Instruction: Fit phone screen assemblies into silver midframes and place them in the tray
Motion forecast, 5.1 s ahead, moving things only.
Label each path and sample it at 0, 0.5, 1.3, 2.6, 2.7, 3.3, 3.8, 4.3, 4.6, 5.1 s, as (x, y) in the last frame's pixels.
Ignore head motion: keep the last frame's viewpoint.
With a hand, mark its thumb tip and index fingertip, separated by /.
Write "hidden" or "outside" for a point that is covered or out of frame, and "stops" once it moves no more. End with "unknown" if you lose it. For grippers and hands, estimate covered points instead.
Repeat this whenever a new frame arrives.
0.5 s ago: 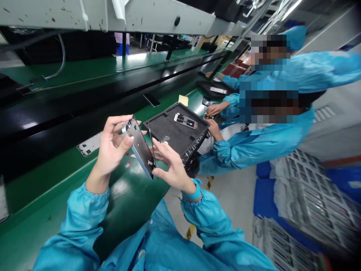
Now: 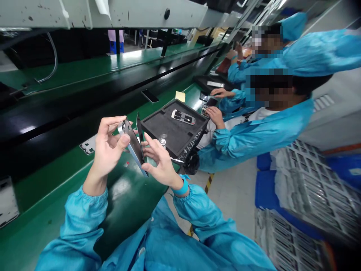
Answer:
silver phone midframe: (133, 148) (135, 162) (144, 164) (108, 144) (109, 145) (118, 146) (123, 151) (137, 163) (124, 149) (117, 134)
phone screen assembly: (141, 137) (151, 140) (174, 165) (90, 143) (81, 145) (110, 143) (114, 150) (146, 157) (145, 137) (130, 124)
phone screen assembly: (183, 117) (183, 117) (183, 117) (183, 117) (183, 117) (183, 117) (183, 117) (183, 117) (183, 117) (176, 124)
left hand: (129, 133)/(123, 120) (119, 123)/(132, 120) (147, 133)/(152, 140) (53, 126)/(84, 118) (54, 124)/(87, 116) (73, 120)/(100, 115) (77, 123)/(103, 114) (140, 129)/(154, 139) (104, 112)/(123, 120) unknown
right hand: (141, 169)/(140, 133) (134, 160)/(134, 133) (159, 132)/(147, 153) (118, 172)/(123, 186) (130, 161)/(128, 179) (143, 151)/(144, 168) (145, 136)/(131, 134) (150, 141)/(147, 154) (172, 114)/(165, 112) (176, 130)/(177, 121)

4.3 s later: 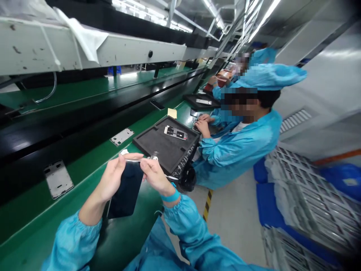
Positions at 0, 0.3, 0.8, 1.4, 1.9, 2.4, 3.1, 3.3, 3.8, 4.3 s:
silver phone midframe: (126, 186) (114, 170) (110, 152) (108, 141) hidden hidden hidden hidden hidden hidden
phone screen assembly: (126, 188) (143, 157) (128, 140) (122, 133) (122, 129) stops
silver phone midframe: (122, 136) (122, 136) (122, 136) (122, 136) (130, 130) (87, 141) (135, 161) (144, 168) (146, 173) (137, 163)
phone screen assembly: (175, 133) (175, 133) (169, 141) (172, 146) (176, 141) (187, 130) (136, 148) (147, 151) (145, 155) (138, 142)
left hand: (127, 153)/(143, 160) (95, 134)/(114, 140) unknown
right hand: (139, 163)/(137, 175) (162, 134)/(157, 131) (170, 146)/(170, 138) (176, 151)/(175, 141) (180, 145)/(188, 145) (195, 117)/(186, 121) (149, 143)/(145, 138) (155, 147)/(151, 142) (160, 146)/(158, 144) (155, 144)/(152, 149)

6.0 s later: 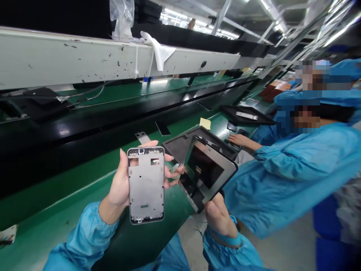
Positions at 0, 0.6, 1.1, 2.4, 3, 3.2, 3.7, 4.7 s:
silver phone midframe: (147, 184) (137, 165) (137, 169) (151, 171) (139, 172) (152, 179) (164, 196) (133, 166)
phone screen assembly: (206, 172) (174, 183) (162, 180) (154, 164) (139, 154) (151, 179) (163, 197) (133, 165)
left hand: (124, 146)/(157, 143) (113, 139)/(131, 127) (117, 151)/(133, 134) (146, 154)/(146, 141) (126, 137)/(140, 131) (141, 142)/(160, 150) (166, 169)/(177, 170) (118, 135)/(123, 135)
right hand: (204, 205)/(183, 174) (178, 213)/(170, 179) (166, 214)/(163, 177) (155, 197)/(152, 160) (138, 180)/(141, 151) (170, 156)/(151, 153) (172, 167)/(159, 176) (150, 190)/(155, 206)

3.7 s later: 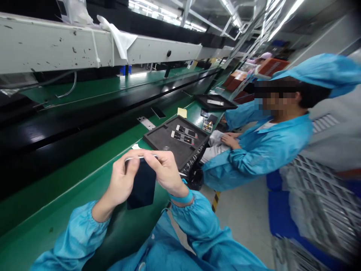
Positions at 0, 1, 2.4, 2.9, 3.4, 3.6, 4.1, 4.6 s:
silver phone midframe: (142, 181) (112, 159) (112, 153) (128, 127) hidden hidden hidden hidden
phone screen assembly: (142, 183) (112, 159) (114, 152) (132, 125) (149, 116) stops
silver phone midframe: (146, 123) (146, 123) (146, 123) (146, 123) (146, 123) (189, 101) (181, 102) (169, 127)
left hand: (139, 155)/(151, 156) (90, 131)/(96, 131) (79, 130)/(98, 128) (126, 104)/(131, 108) unknown
right hand: (145, 153)/(137, 165) (130, 179)/(139, 194) (160, 163)/(148, 180) (186, 134)/(187, 136) (182, 139)/(188, 136) stops

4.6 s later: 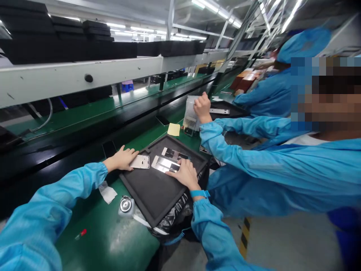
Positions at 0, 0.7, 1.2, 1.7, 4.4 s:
silver phone midframe: (138, 161) (112, 151) (107, 173) (100, 206) (63, 262)
phone screen assembly: (166, 166) (169, 162) (69, 231) (43, 231) outside
left hand: (131, 171)/(137, 155) (90, 149)/(89, 134) unknown
right hand: (168, 172)/(177, 166) (169, 157)/(181, 166) (49, 227)/(79, 199) (18, 241)/(71, 202) outside/(38, 266)

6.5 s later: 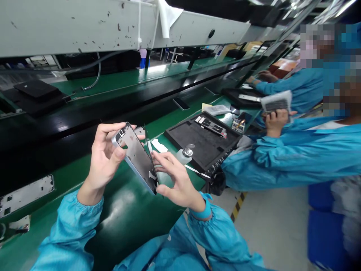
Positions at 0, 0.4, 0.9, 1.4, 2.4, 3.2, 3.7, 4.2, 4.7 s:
silver phone midframe: (135, 158) (137, 158) (133, 158) (153, 183) (139, 183) (135, 171) (131, 171) (132, 177) (129, 165)
phone screen assembly: (151, 157) (141, 147) (135, 152) (153, 185) (139, 183) (135, 171) (131, 171) (132, 177) (129, 165)
left hand: (122, 146)/(125, 128) (136, 144)/(132, 130) (120, 134)/(134, 123) (144, 150)/(165, 151) (115, 167)/(143, 158) (106, 144)/(129, 141) (93, 142)/(129, 135) (68, 153)/(127, 141) (80, 131)/(118, 129)
right hand: (155, 192)/(148, 152) (144, 183)/(144, 146) (137, 177)/(137, 148) (171, 154)/(146, 164) (158, 198)/(149, 207) (143, 200)/(148, 207) unknown

